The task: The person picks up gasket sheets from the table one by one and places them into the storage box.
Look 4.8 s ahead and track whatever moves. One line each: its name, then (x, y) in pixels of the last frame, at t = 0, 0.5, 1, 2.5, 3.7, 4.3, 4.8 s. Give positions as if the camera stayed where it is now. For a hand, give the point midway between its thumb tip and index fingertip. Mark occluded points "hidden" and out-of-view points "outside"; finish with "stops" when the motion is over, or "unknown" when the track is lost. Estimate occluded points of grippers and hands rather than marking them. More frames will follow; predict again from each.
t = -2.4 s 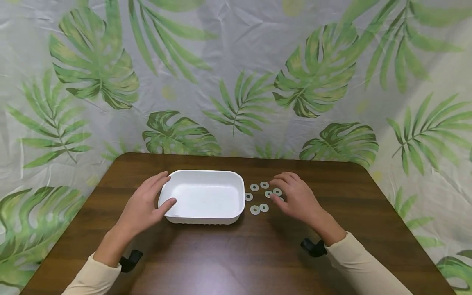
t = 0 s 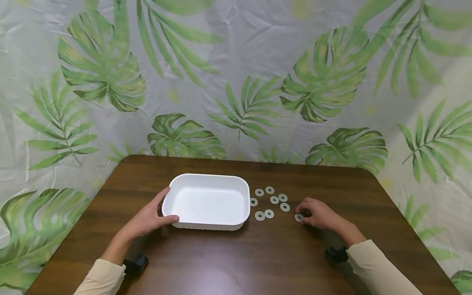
gray ring gasket: (299, 218) (301, 216) (301, 215) (288, 187) (236, 167) (222, 178) (219, 179)
right hand: (299, 216) (301, 215) (301, 214) (289, 188) (237, 169) (223, 179) (221, 181)

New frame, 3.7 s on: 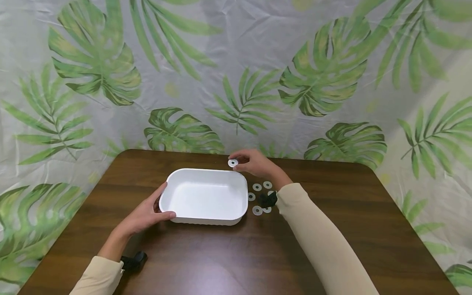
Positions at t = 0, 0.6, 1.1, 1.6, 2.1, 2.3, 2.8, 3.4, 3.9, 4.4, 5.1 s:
gray ring gasket: (233, 162) (219, 173) (216, 174) (218, 195) stops
right hand: (235, 164) (221, 175) (218, 176) (220, 173) (247, 178) (261, 183) (287, 189) (283, 188) (283, 190) (286, 191) (288, 192)

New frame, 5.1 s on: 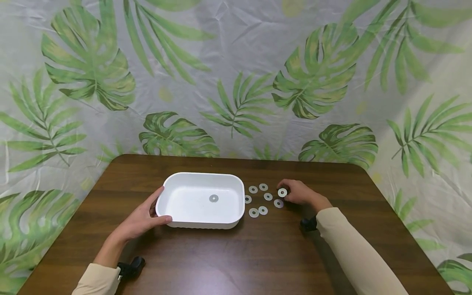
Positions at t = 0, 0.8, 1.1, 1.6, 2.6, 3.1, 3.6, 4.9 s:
gray ring gasket: (282, 193) (284, 192) (286, 190) (276, 184) (236, 184) (206, 188) (205, 190) (205, 206)
right hand: (284, 193) (287, 193) (288, 191) (277, 186) (237, 185) (207, 190) (207, 192) (211, 184)

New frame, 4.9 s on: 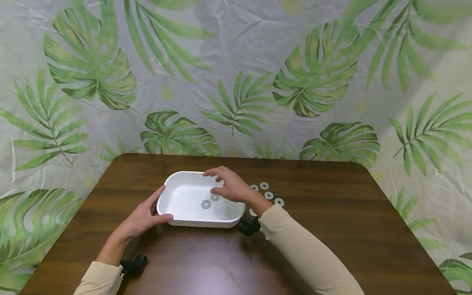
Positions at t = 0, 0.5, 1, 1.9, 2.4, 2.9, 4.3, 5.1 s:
gray ring gasket: (248, 198) (248, 198) (248, 198) (248, 198) (249, 197) (263, 193) (263, 194) (261, 187)
right hand: (211, 183) (235, 190) (251, 187) (252, 195) (252, 197) (263, 193) (266, 194) (263, 187)

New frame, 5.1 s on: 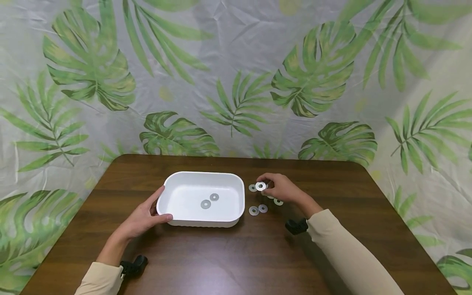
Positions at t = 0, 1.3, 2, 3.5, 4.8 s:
gray ring gasket: (260, 186) (231, 197) (212, 197) (232, 215) (232, 215)
right hand: (262, 187) (233, 198) (215, 199) (228, 192) (281, 195)

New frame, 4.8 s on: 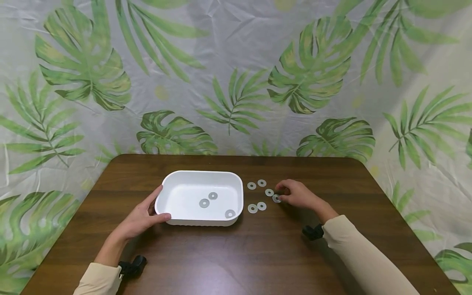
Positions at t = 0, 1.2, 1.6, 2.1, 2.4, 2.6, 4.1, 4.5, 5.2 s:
gray ring gasket: (252, 208) (252, 208) (252, 201) (254, 199) (255, 198) (255, 198) (253, 186) (245, 184) (228, 180)
right hand: (280, 193) (256, 207) (254, 196) (255, 199) (258, 197) (258, 197) (255, 188) (247, 186) (230, 181)

